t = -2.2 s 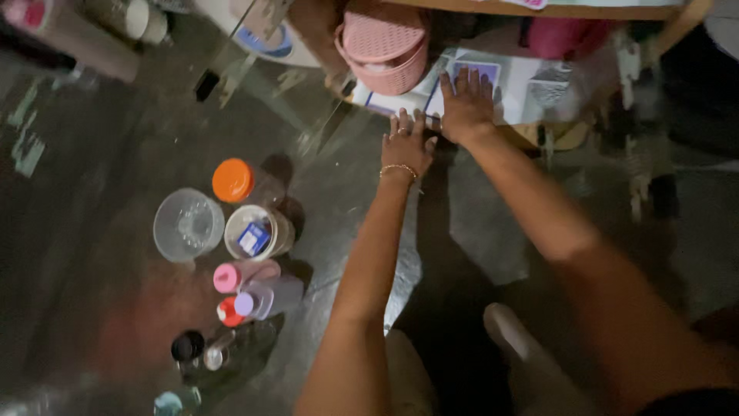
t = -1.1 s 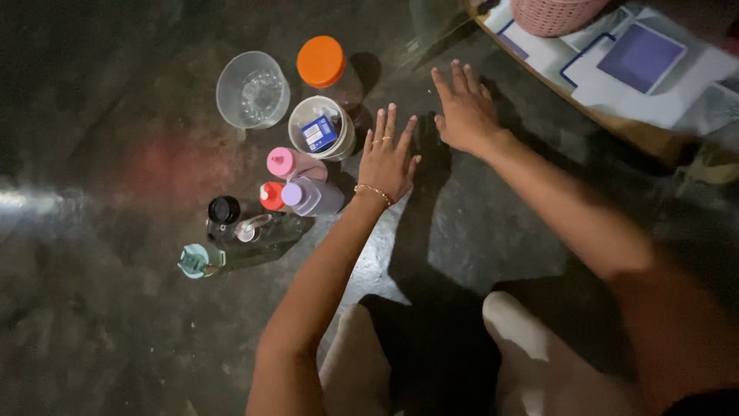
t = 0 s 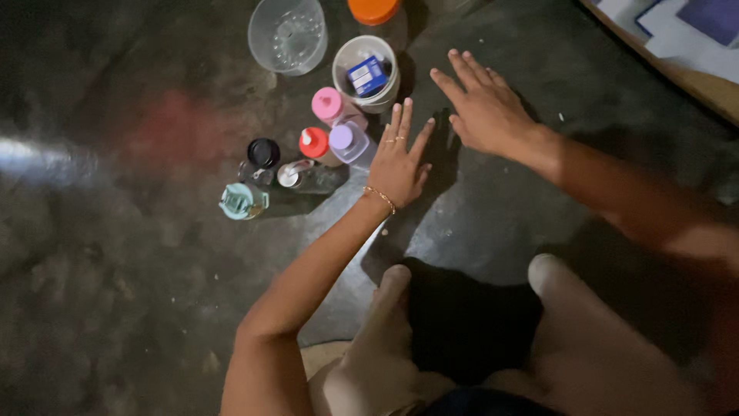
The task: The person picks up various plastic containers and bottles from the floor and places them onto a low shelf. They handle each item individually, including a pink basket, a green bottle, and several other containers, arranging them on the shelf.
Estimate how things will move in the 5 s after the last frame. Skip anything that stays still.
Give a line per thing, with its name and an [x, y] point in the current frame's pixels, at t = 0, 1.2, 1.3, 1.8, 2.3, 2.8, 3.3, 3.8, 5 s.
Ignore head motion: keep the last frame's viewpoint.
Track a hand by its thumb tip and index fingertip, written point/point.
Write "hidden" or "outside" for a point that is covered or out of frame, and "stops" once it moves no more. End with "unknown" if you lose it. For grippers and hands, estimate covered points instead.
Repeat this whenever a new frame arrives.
green bottle with mint lid: [244, 201] [244, 201] [244, 201] [258, 224] [268, 234] [311, 197] [438, 127] [546, 79] [617, 5]
left hand: [428, 170]/[432, 120] [317, 204]/[290, 168] [291, 211]/[255, 177] [270, 241]/[228, 209] [270, 257]/[246, 218] [313, 232]/[289, 179] [449, 162]/[441, 95] [561, 121]/[602, 36] [644, 50]/outside
right hand: [455, 119]/[437, 70] [333, 184]/[304, 159] [324, 193]/[293, 171] [295, 217]/[268, 199] [296, 224]/[264, 201] [345, 219]/[311, 174] [462, 166]/[455, 92] [525, 146]/[536, 96] [602, 76]/[637, 30]

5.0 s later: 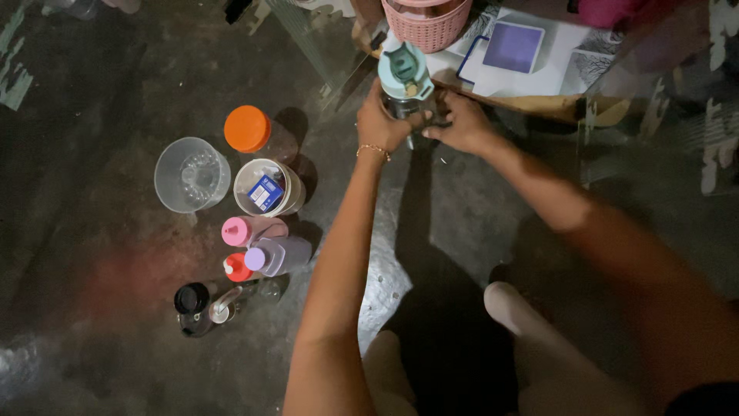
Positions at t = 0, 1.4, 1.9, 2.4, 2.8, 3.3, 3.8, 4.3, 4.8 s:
green bottle with mint lid: [408, 90] [386, 87] [390, 88] [392, 89] [393, 94] [385, 94] [384, 106] stops
pink perforated basket with lid: [426, 21] [423, 1] [431, 1] [454, 7] [467, 12] [469, 15] [460, 29] [457, 31] [495, 31]
left hand: [428, 113]/[391, 75] [409, 104]/[376, 73] [410, 107]/[376, 77] [412, 110]/[378, 87] [414, 114]/[378, 89] [411, 110]/[373, 92] [399, 154]/[362, 143] [462, 160]/[434, 134] [486, 67]/[442, 45]
right hand: [425, 134]/[430, 99] [442, 27]/[438, 5] [446, 30]/[442, 13] [469, 46]/[468, 32] [488, 55]/[477, 42] [499, 34]/[518, 20] [538, 4]/[539, 7] [525, 21]/[524, 29] [557, 41]/[553, 48]

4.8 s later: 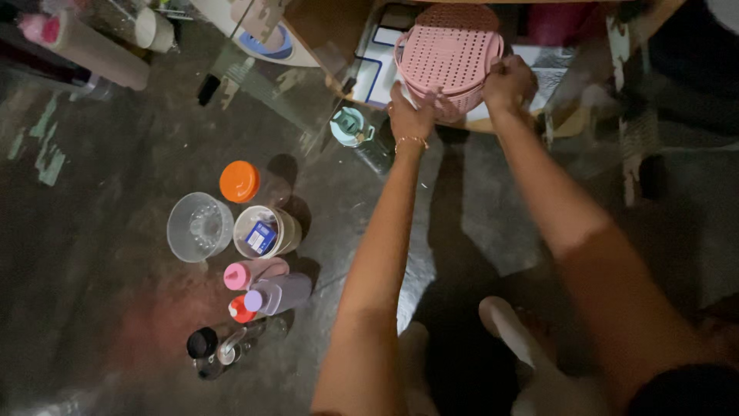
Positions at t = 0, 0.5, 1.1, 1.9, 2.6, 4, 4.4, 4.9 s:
pink perforated basket with lid: [450, 61] [467, 61] [491, 48] [509, 52] [527, 51] [532, 42] stops
left hand: [436, 94]/[396, 81] [446, 66]/[417, 66] [455, 71]/[451, 71] [455, 66]/[472, 59] [470, 64]/[483, 63] [471, 64]/[485, 65] [467, 64]/[487, 84] [462, 63]/[483, 72]
right hand: [500, 65]/[499, 70] [516, 68]/[539, 53] [467, 57]/[489, 26] [471, 43]/[493, 32] [482, 39]/[511, 30] [477, 53]/[505, 12] [475, 54]/[507, 11] [478, 58]/[503, 21]

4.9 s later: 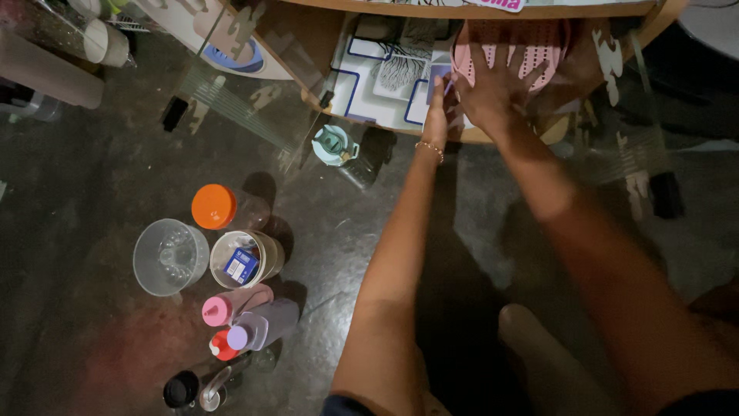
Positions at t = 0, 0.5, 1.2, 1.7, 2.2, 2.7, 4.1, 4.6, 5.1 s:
left hand: [437, 80]/[458, 86] [441, 82]/[453, 77] [442, 79]/[454, 75] [441, 74]/[454, 69] [442, 76]/[453, 75] [439, 75]/[453, 72] [438, 76]/[456, 76] [426, 77]/[434, 70] [345, 114]/[319, 85]
right hand: [454, 77]/[476, 37] [467, 91]/[477, 44] [483, 98]/[474, 48] [488, 100]/[474, 50] [483, 89]/[479, 45] [490, 93]/[476, 50] [479, 101]/[485, 50] [454, 101]/[455, 53] [384, 147]/[374, 98]

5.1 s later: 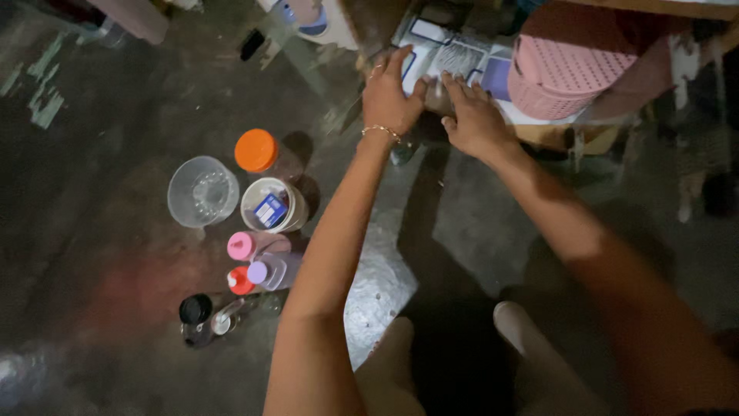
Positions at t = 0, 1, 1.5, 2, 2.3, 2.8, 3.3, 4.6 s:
green bottle with mint lid: [402, 150] [390, 124] [385, 93] [405, 62] [420, 56] [421, 37] stops
left hand: [425, 81]/[408, 48] [396, 144]/[370, 108] [394, 111]/[369, 77] [398, 93]/[382, 73] [398, 110]/[388, 98] [411, 115]/[400, 85] [415, 108]/[405, 75] [409, 97]/[406, 62]
right hand: [448, 124]/[450, 75] [394, 159]/[406, 135] [381, 142]/[401, 105] [397, 95]/[412, 69] [406, 89]/[427, 60] [407, 66]/[423, 42] [409, 58]/[428, 30] [410, 96]/[416, 62]

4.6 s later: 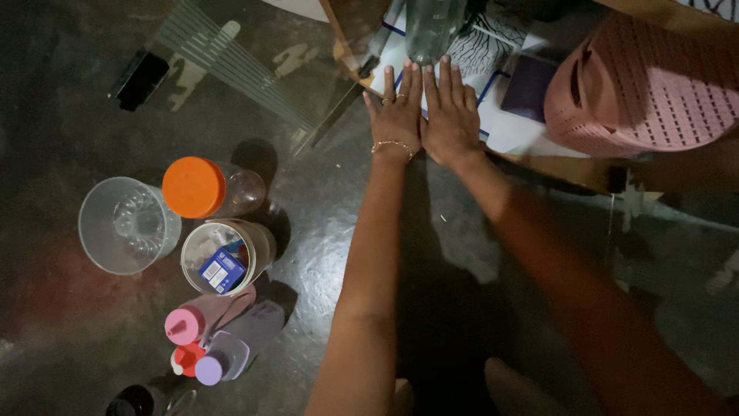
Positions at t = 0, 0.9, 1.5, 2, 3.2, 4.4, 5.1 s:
green bottle with mint lid: [434, 25] [428, 27] [428, 13] [427, 6] outside hidden hidden
left hand: [418, 117]/[416, 65] [419, 111]/[417, 49] [414, 116]/[420, 39] [431, 132]/[423, 31] [425, 39]/outside [421, 26]/[417, 5] [426, 17]/outside
right hand: [419, 115]/[431, 66] [421, 112]/[428, 53] [428, 83]/[433, 34] [429, 64]/[434, 19] [432, 37]/outside [429, 20]/outside [429, 19]/outside

